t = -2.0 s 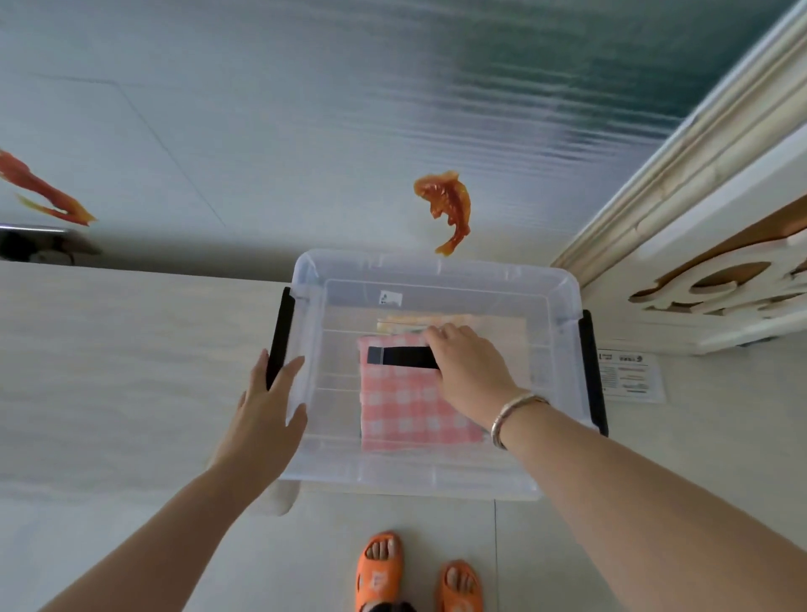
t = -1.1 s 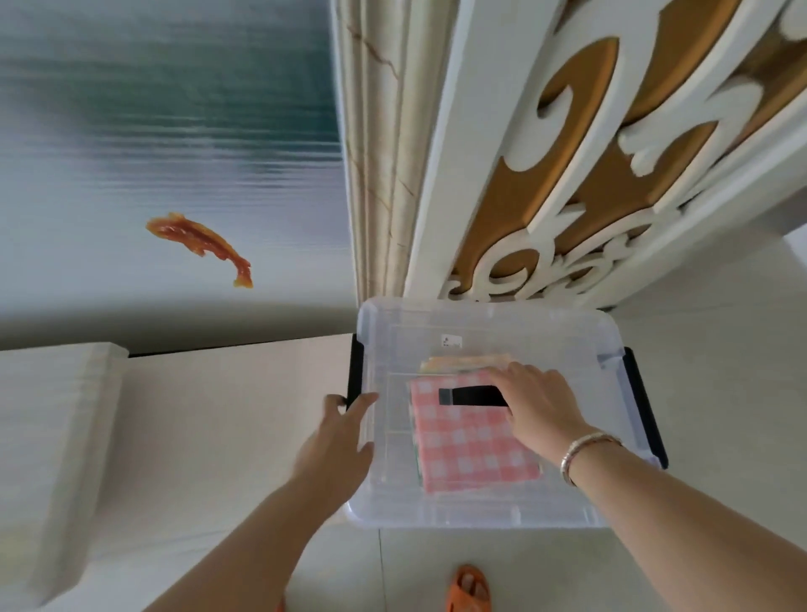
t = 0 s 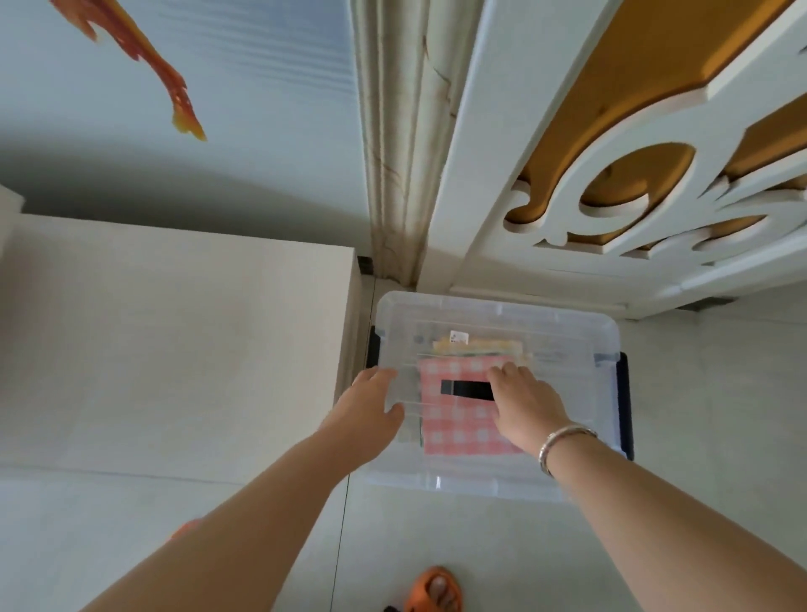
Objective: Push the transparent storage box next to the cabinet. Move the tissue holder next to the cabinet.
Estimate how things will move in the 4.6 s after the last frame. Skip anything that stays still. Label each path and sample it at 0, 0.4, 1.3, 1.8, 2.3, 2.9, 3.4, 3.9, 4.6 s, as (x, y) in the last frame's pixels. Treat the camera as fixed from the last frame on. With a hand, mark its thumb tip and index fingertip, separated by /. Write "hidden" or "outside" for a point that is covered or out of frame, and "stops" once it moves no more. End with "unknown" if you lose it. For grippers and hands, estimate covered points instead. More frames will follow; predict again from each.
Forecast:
transparent storage box with black handle: (497, 394) outside hidden hidden hidden hidden hidden hidden hidden
right hand: (502, 401)/(491, 381) (6, 128)/(41, 187) unknown

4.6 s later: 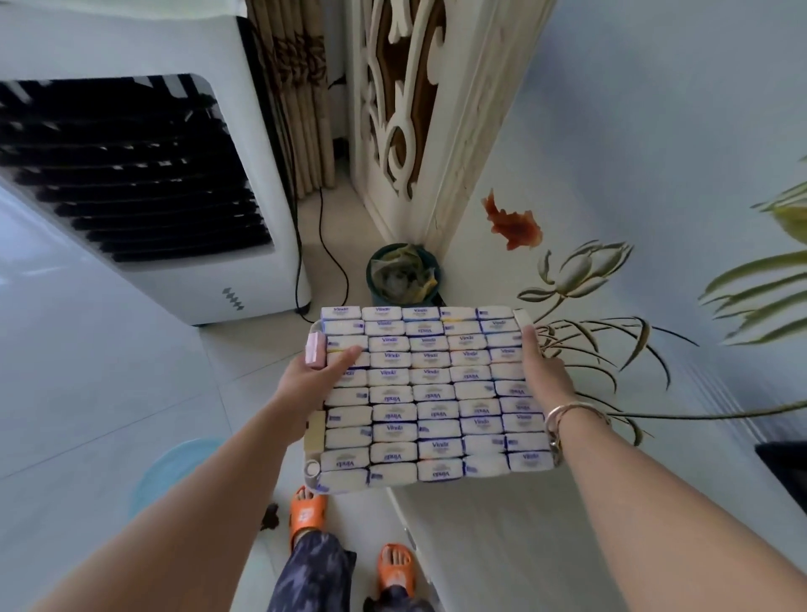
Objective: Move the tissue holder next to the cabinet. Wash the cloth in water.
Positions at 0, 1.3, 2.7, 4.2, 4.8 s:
white two-tier rack of tissue packs: (426, 395) (334, 368) (344, 346) stops
dark gray cloth: (270, 516) (270, 516) (270, 516) (259, 505) (196, 499)
left hand: (363, 348)/(350, 350) (291, 337)/(285, 342) (174, 433)/(183, 432) (229, 486)/(226, 490) (185, 478)/(190, 477)
right hand: (527, 323)/(535, 364) (375, 318)/(377, 336) (238, 408)/(237, 409) (254, 504)/(262, 501) (193, 476)/(191, 477)

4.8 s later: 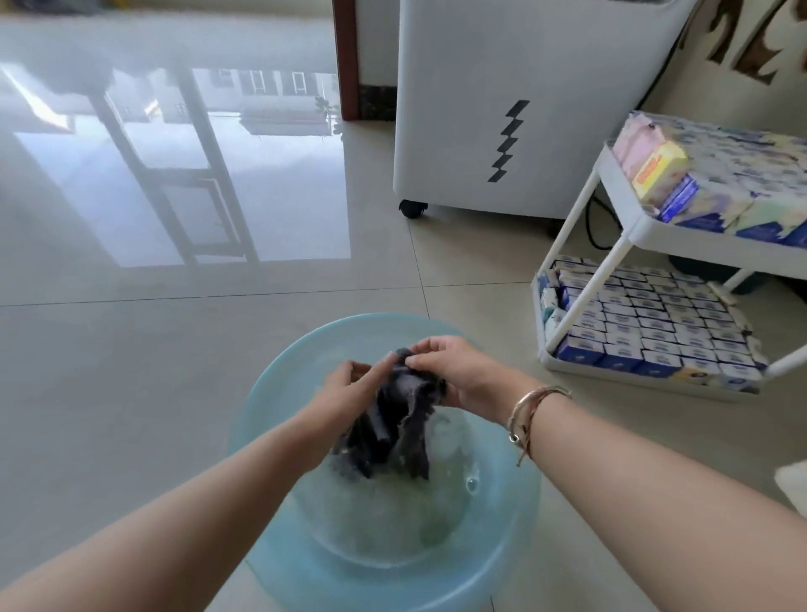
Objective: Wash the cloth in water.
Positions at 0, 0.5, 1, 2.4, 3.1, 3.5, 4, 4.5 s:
dark gray cloth: (393, 416) (404, 431) (381, 421) (363, 468) (387, 441) (421, 388) (422, 411) (408, 423)
left hand: (396, 352)/(383, 375) (389, 424)/(370, 424) (348, 409)/(346, 420) (368, 400)/(384, 409) (390, 475)/(398, 418) (389, 380)/(382, 378) (427, 390)/(425, 383) (375, 398)/(389, 388)
right hand: (404, 361)/(405, 357) (422, 401)/(426, 375) (416, 397)/(421, 373) (354, 373)/(355, 403) (387, 408)/(407, 417) (446, 374)/(454, 378) (434, 343)/(376, 379) (393, 439)/(370, 427)

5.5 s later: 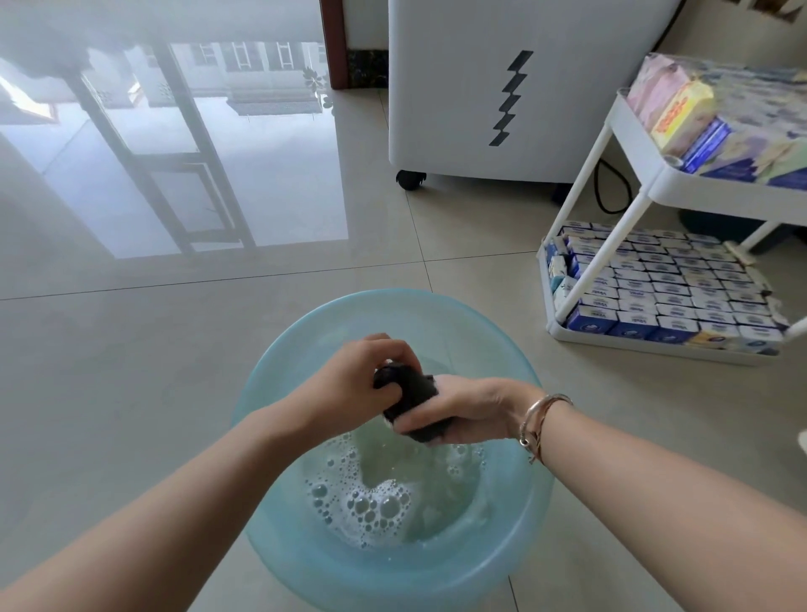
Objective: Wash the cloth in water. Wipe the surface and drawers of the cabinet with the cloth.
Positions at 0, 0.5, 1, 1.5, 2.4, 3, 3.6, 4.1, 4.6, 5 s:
dark gray cloth: (412, 399) (400, 418) (409, 359) (401, 424) (398, 383) (392, 399) (410, 339) outside hidden hidden
left hand: (389, 385)/(419, 373) (392, 421)/(398, 433) (392, 406)/(425, 367) (429, 434)/(405, 426) (409, 413)/(411, 387) (378, 377)/(380, 380) (422, 384)/(416, 360) outside unknown
right hand: (389, 436)/(386, 412) (409, 402)/(407, 404) (402, 426)/(409, 413) (433, 394)/(428, 398) (393, 359)/(383, 319) (397, 415)/(407, 424) (413, 345)/(418, 309) outside unknown

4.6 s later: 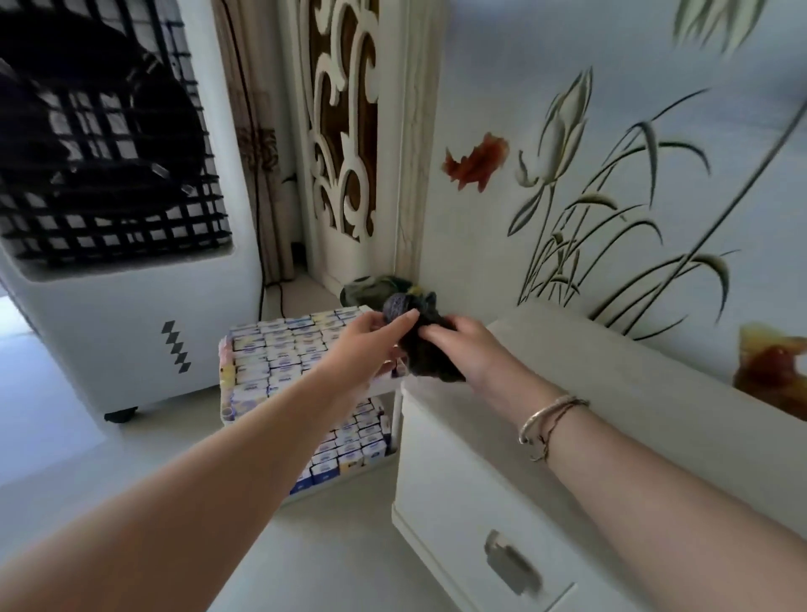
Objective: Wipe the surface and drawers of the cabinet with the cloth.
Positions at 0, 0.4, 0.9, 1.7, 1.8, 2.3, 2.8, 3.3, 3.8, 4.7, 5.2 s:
dark gray cloth: (422, 338) (536, 343) (524, 389) (517, 300) (527, 277) (566, 288) (561, 317) (585, 312) (549, 399) (499, 355) (514, 367)
left hand: (418, 314)/(409, 324) (498, 313)/(493, 330) (504, 338)/(519, 351) (513, 246)/(513, 254) (520, 224)/(512, 228) (552, 211)/(571, 182) (529, 235)/(540, 198) (504, 235)/(493, 240) (480, 317)/(473, 312) (431, 309)/(442, 317) (433, 346)/(444, 358)
right hand: (418, 326)/(416, 332) (553, 326)/(549, 331) (525, 330)/(515, 368) (542, 256)/(534, 269) (559, 250)/(552, 259) (606, 316)/(605, 307) (640, 308)/(676, 354) (679, 313)/(669, 308) (624, 357)/(640, 343) (454, 344)/(443, 340) (480, 358)/(473, 333)

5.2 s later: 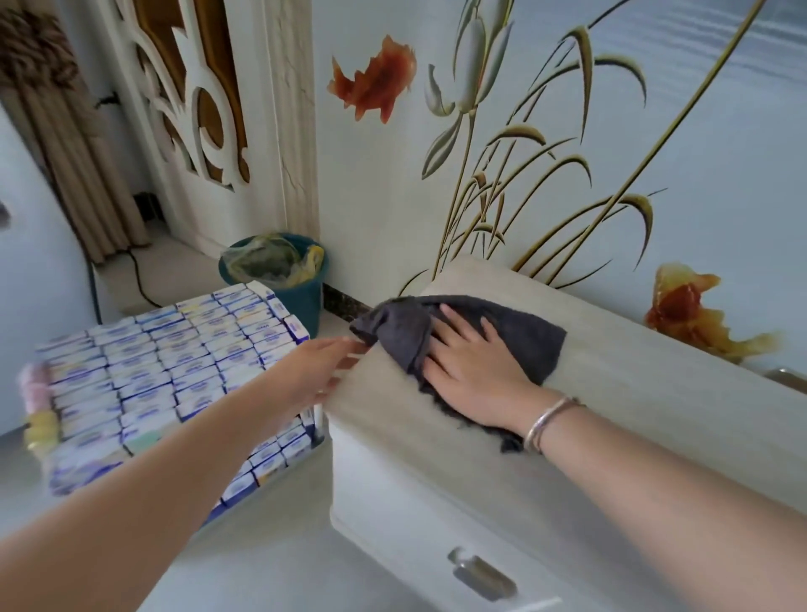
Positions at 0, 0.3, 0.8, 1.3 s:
dark gray cloth: (460, 353) (392, 390) (419, 326) (406, 339)
left hand: (357, 341)/(372, 353) (321, 364)/(333, 375) (328, 346)/(339, 343) (360, 334)/(377, 344)
right hand: (420, 350)/(404, 316) (339, 397)/(344, 391) (397, 332)/(410, 328) (381, 326)/(388, 339)

